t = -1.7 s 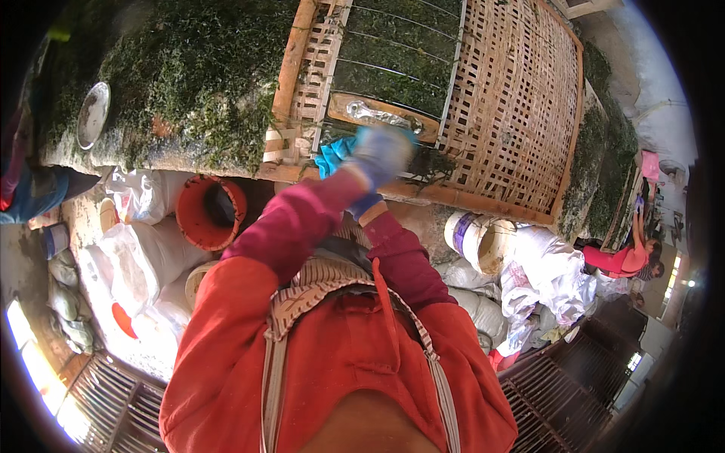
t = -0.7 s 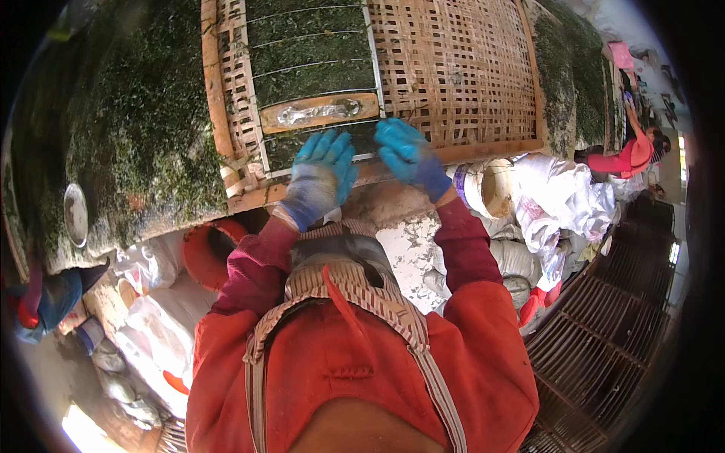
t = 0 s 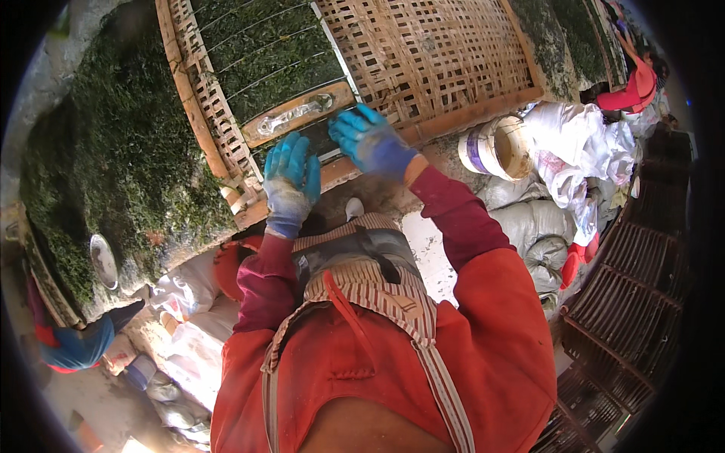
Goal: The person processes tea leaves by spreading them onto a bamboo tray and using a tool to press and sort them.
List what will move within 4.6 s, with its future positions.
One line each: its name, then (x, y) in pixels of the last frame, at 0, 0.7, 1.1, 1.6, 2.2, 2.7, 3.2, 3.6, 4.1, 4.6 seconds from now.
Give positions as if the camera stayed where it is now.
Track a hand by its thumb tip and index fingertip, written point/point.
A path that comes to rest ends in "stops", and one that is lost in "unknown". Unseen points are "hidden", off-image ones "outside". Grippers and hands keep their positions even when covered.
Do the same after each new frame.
wooden trowel with metal handle: (297, 113) (297, 113) (297, 113) (297, 113) (297, 113) (297, 113) (297, 113) (297, 113) (300, 111) (312, 139)
left hand: (316, 162)/(309, 139) (267, 190)/(258, 165) (290, 182)/(274, 159) (244, 198)/(228, 181) (134, 241)/(128, 236) (222, 205)/(199, 190) (138, 247)/(129, 241) (192, 232)/(186, 224) (274, 131)/(264, 116) (302, 151)/(297, 143)
right hand: (348, 136)/(336, 125) (361, 141)/(353, 101) (329, 133)/(314, 85) (301, 154)/(271, 130) (284, 175)/(273, 166) (361, 119)/(335, 104) (291, 186)/(271, 169) (269, 199)/(267, 192) (356, 144)/(356, 131) (340, 100)/(341, 79)

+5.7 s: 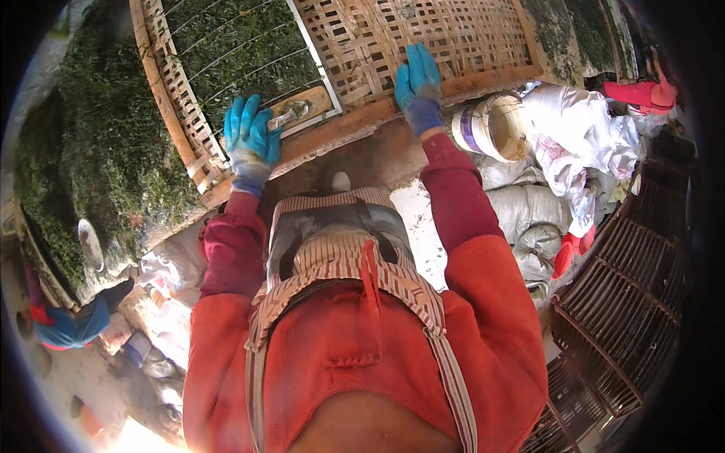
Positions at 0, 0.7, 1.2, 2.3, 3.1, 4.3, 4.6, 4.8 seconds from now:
wooden trowel with metal handle: (285, 114) (288, 110) (287, 114) (288, 117) hidden (120, 89) outside outside
ladder-like metal grid frame: (244, 54) (244, 54) (244, 54) (244, 54) (244, 54) (244, 54) outside outside
left hand: (276, 125)/(271, 112) (287, 124)/(276, 105) (292, 126)/(277, 107) (291, 128)/(275, 105) (290, 125)/(276, 102) (108, 110)/(126, 77) (113, 7)/outside outside
right hand: (402, 66)/(408, 48) (398, 64)/(405, 46) (401, 68)/(404, 51) (404, 66)/(406, 50) (403, 67)/(406, 49) (388, 99)/(387, 82) (356, 129)/(368, 127) (376, 129)/(381, 129)

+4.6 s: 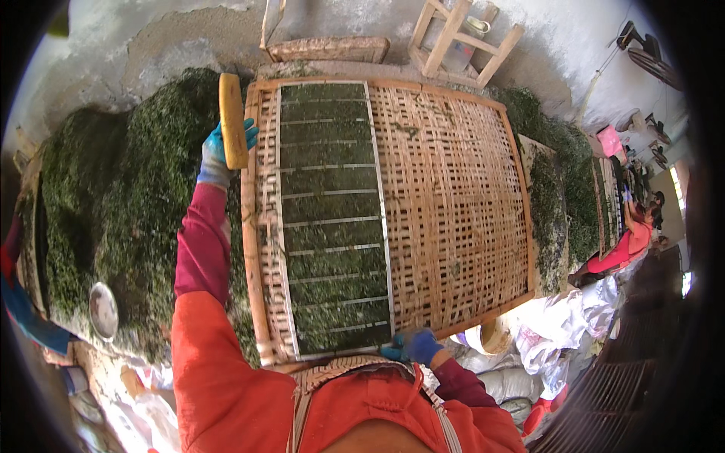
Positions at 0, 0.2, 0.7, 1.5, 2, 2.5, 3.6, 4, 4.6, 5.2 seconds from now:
wooden trowel with metal handle: (232, 121) (252, 88) (275, 71) (200, 7) (224, 134) (195, 140) (397, 108) (377, 206) (353, 206) (514, 205)
ladder-like metal grid frame: (332, 210) (327, 194) (323, 169) (335, 179) (338, 242) (303, 225) (439, 201) (426, 203) (402, 205) (433, 200)
flat wooden board with leaves: (547, 210) (547, 210) (547, 210) (547, 210) (547, 210) (547, 210) (547, 210) (547, 210) (547, 210) (534, 221)
left hand: (219, 121)/(237, 114) (253, 87)/(256, 80) (270, 76)/(278, 57) (244, 18)/(252, 3) (223, 126)/(246, 102) (234, 176)/(260, 157) (481, 142)/(484, 136) (383, 198)/(382, 208) (362, 205)/(344, 210) (528, 205)/(525, 206)
right hand: (392, 347)/(398, 344) (402, 344)/(405, 343) (402, 352)/(404, 347) (389, 348)/(388, 331) (394, 271)/(388, 263) (382, 236)/(372, 226) (457, 266)/(441, 258) (446, 281)/(442, 275) (434, 288)/(435, 285) (557, 263)/(560, 261)

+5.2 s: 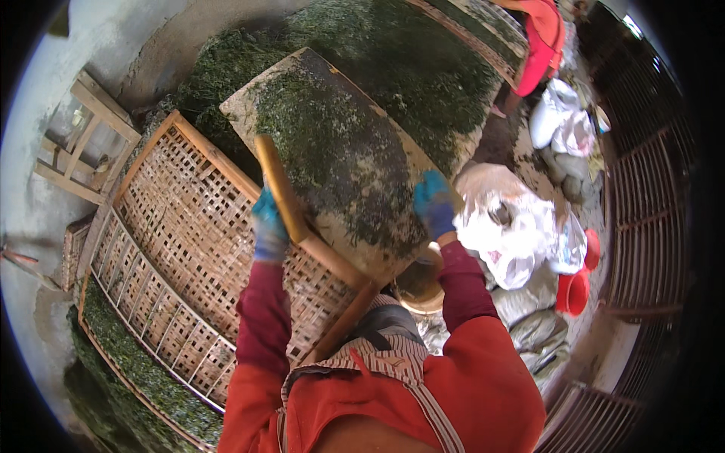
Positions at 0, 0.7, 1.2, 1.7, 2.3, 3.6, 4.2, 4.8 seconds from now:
wooden trowel with metal handle: (280, 189) (289, 189) (258, 190) (150, 380) (127, 398) (162, 391) stops
flat wooden board with leaves: (340, 164) (351, 162) (325, 181) (179, 329) (152, 367) (163, 350) stops
left hand: (271, 192)/(280, 188) (283, 191)/(290, 184) (251, 193)/(264, 200) (149, 380)/(153, 378) (123, 394)/(130, 396) (165, 402)/(152, 397) (133, 396)/(116, 397) (142, 376)/(135, 366)
right hand: (417, 189)/(423, 179) (449, 155)/(448, 160) (438, 201)/(428, 203) (302, 325)/(303, 326) (221, 390)/(228, 385) (138, 298)/(132, 281) (139, 304)/(132, 290) (135, 312)/(128, 296)

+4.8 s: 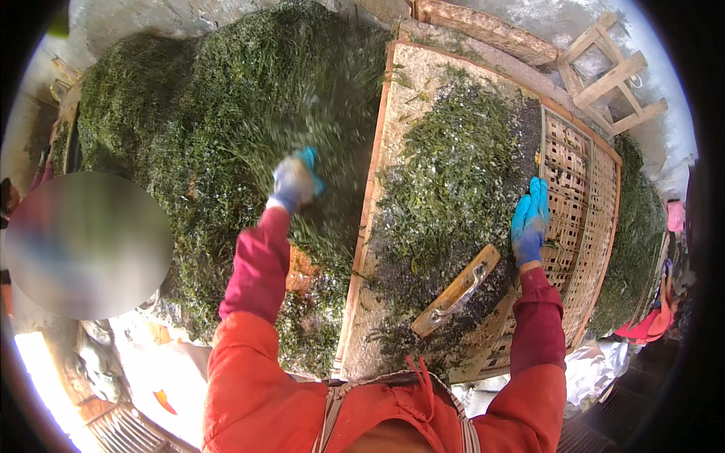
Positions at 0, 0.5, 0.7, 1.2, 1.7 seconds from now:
handful of green leaves: (304, 136) (207, 59) (194, 35) hidden hidden
handful of green leaves: hidden hidden hidden (304, 184) (197, 88)
left hand: (304, 178)/(306, 156) (182, 76)/(188, 45) (171, 27)/(175, 11) (306, 217)/(305, 187) (182, 119)/(181, 101)

